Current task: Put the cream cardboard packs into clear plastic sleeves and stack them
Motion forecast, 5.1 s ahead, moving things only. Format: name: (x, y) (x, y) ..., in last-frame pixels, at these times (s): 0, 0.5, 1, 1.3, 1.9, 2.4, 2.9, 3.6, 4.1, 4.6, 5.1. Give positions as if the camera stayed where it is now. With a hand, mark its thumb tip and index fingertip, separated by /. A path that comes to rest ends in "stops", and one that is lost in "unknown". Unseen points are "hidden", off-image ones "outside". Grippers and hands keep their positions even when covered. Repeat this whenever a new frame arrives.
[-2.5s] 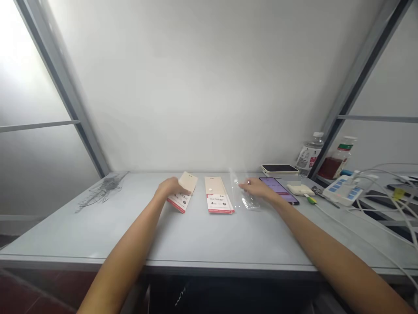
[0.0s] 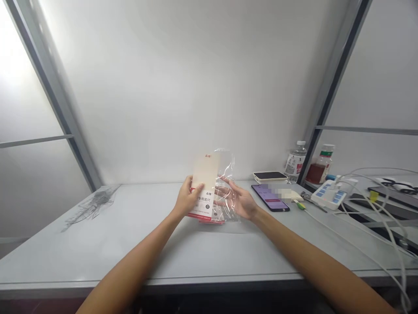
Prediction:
cream cardboard pack with red edge: (206, 186) (206, 186) (205, 187) (205, 188) (208, 187) (213, 190) (215, 192) (214, 190) (211, 191) (212, 194) (214, 194)
clear plastic sleeve: (223, 185) (222, 188) (222, 189) (220, 189) (218, 187) (217, 189) (215, 192) (214, 189) (211, 191) (212, 194) (214, 194)
left hand: (203, 184)/(200, 179) (203, 184)/(200, 179) (204, 184)/(201, 180) (206, 186)/(201, 179) (204, 182)/(204, 187) (211, 188)/(209, 183) (209, 190)/(206, 190) (208, 188)/(209, 194) (208, 188)/(209, 192) (210, 190)/(210, 194) (210, 192)/(208, 190)
right hand: (230, 180)/(219, 175) (227, 181)/(216, 182) (225, 184)/(216, 184) (220, 187)/(214, 187) (219, 189)/(213, 189) (220, 190)/(218, 192) (220, 191)/(215, 189) (219, 193)/(214, 188) (216, 198)/(211, 192) (217, 196)/(218, 203) (218, 194)/(218, 201)

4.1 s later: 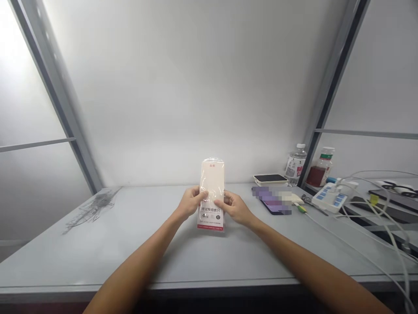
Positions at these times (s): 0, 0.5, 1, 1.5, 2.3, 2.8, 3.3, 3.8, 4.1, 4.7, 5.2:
cream cardboard pack with red edge: (212, 194) (212, 199) (214, 199) (212, 204) (212, 212) (217, 209) (216, 210) (217, 210) (217, 210) (219, 201) (213, 199)
clear plastic sleeve: (212, 194) (212, 198) (214, 198) (212, 203) (212, 212) (218, 208) (217, 209) (218, 208) (218, 209) (220, 199) (216, 196)
left hand: (209, 191)/(209, 196) (210, 194)/(210, 197) (210, 195)/(209, 193) (205, 191)/(202, 201) (208, 207)/(197, 212) (211, 204)/(206, 211) (211, 206)/(209, 213) (209, 206)/(210, 211) (209, 206)/(209, 214) (204, 194)/(201, 182) (204, 192)/(204, 197)
right hand: (216, 202)/(212, 195) (217, 200)/(218, 207) (219, 198)/(219, 204) (217, 199)/(219, 206) (221, 206)/(224, 213) (218, 200)/(217, 204) (217, 203)/(216, 208) (218, 206)/(217, 210) (218, 206)/(217, 212) (222, 194)/(217, 198) (221, 192)/(220, 199)

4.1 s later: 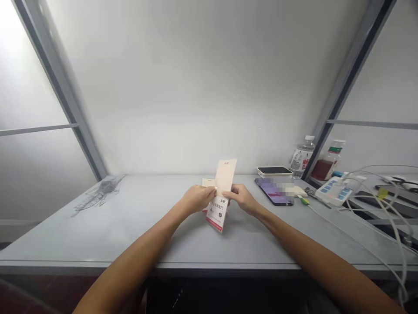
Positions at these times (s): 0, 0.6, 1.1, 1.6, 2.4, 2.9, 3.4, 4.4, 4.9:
cream cardboard pack with red edge: (222, 195) (225, 187) (218, 184) (182, 198) (182, 192) stops
cream cardboard pack with red edge: (208, 184) (208, 184) (208, 184) (208, 184) (221, 184) (222, 189) (222, 189) (226, 183) (191, 190)
clear plastic sleeve: (222, 195) (224, 186) (220, 183) (249, 200) hidden hidden hidden hidden (247, 188)
clear plastic sleeve: hidden hidden hidden (212, 196) (221, 184) (222, 189) (222, 189) (226, 181) (244, 185)
left hand: (213, 193)/(212, 201) (208, 181)/(205, 170) (209, 178)/(208, 184) (177, 195)/(173, 194) (210, 187)/(207, 193) (216, 189)/(217, 192) (214, 189)/(213, 196) (214, 179)/(213, 184) (185, 185)/(183, 186)
right hand: (222, 193)/(221, 198) (227, 181)/(221, 185) (226, 179)/(224, 186) (244, 189)/(247, 192) (224, 180)/(222, 187) (223, 191)/(220, 195) unknown

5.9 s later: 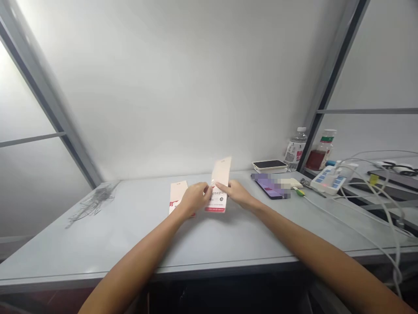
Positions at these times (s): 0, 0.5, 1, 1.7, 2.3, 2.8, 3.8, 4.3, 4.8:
cream cardboard pack with red edge: (219, 184) (219, 188) (219, 188) (218, 186) (219, 178) (218, 182) (180, 198) (180, 198) (182, 185)
clear plastic sleeve: (219, 184) (219, 188) (219, 188) (218, 186) (219, 176) (218, 181) (245, 190) (248, 192) (242, 187)
left hand: (211, 187)/(207, 194) (212, 188)/(210, 190) (210, 189)/(209, 196) (212, 184)/(211, 196) (204, 180)/(205, 176) (210, 180)/(211, 187) (173, 188)/(166, 194) (182, 203)/(171, 201) (185, 184)/(183, 184)
right hand: (216, 184)/(215, 191) (217, 190)/(219, 196) (219, 194)/(222, 200) (218, 189)/(216, 196) (219, 185)/(217, 175) (220, 182)/(219, 188) (246, 179)/(253, 183) (242, 190)/(254, 190) unknown

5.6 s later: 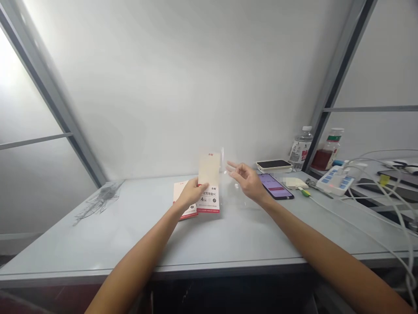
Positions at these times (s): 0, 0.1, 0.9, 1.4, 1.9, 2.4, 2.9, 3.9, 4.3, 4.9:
cream cardboard pack with red edge: (209, 183) (210, 185) (208, 183) (209, 178) (209, 175) (210, 174) (208, 171) (213, 180) (218, 185) (222, 188)
clear plastic sleeve: (233, 176) (234, 178) (235, 179) (230, 180) (230, 177) (230, 176) (229, 174) (223, 181) (219, 185) (221, 187)
left hand: (209, 184)/(209, 186) (211, 186)/(210, 187) (209, 182)/(207, 180) (208, 178)/(206, 174) (207, 177)/(206, 173) (206, 177)/(206, 172) (205, 175)/(204, 171) (210, 179)/(206, 171) (216, 187)/(209, 179) (214, 184)/(211, 191)
right hand: (231, 174)/(239, 178) (233, 172)/(241, 176) (238, 172)/(230, 163) (235, 169)/(227, 164) (229, 173)/(219, 170) (228, 175)/(219, 171) (227, 176)/(219, 174) (220, 180)/(214, 183) (219, 183)/(213, 183) (220, 188)/(213, 186)

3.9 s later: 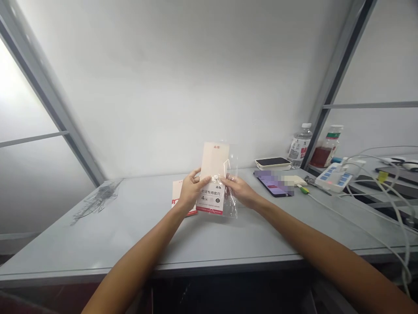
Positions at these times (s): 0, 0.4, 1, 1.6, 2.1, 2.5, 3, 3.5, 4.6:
cream cardboard pack with red edge: (179, 194) (179, 194) (179, 194) (179, 194) (179, 194) (179, 194) (179, 194) (179, 194) (188, 178)
cream cardboard pack with red edge: (213, 178) (218, 184) (223, 186) (224, 181) (222, 186) (222, 188) (213, 187) (212, 192) (212, 192)
clear plastic sleeve: hidden hidden hidden hidden hidden hidden hidden (248, 193) (254, 180)
clear plastic sleeve: (223, 179) (219, 183) (222, 185) (223, 181) (222, 184) (221, 186) (213, 187) (212, 192) (212, 192)
left hand: (211, 177)/(206, 168) (216, 185)/(209, 177) (215, 182)/(211, 189) (207, 173)/(212, 182) (216, 184)/(213, 193) (217, 186)/(214, 194) (210, 183)/(198, 194) (212, 195)/(202, 201) (187, 173)/(185, 173)
right hand: (220, 178)/(214, 181) (220, 181)/(214, 181) (220, 186)/(213, 184) (224, 181)/(219, 185) (220, 188)/(216, 190) (220, 189)/(214, 191) (218, 186)/(218, 187) (236, 185)/(244, 185) (253, 168)/(249, 168)

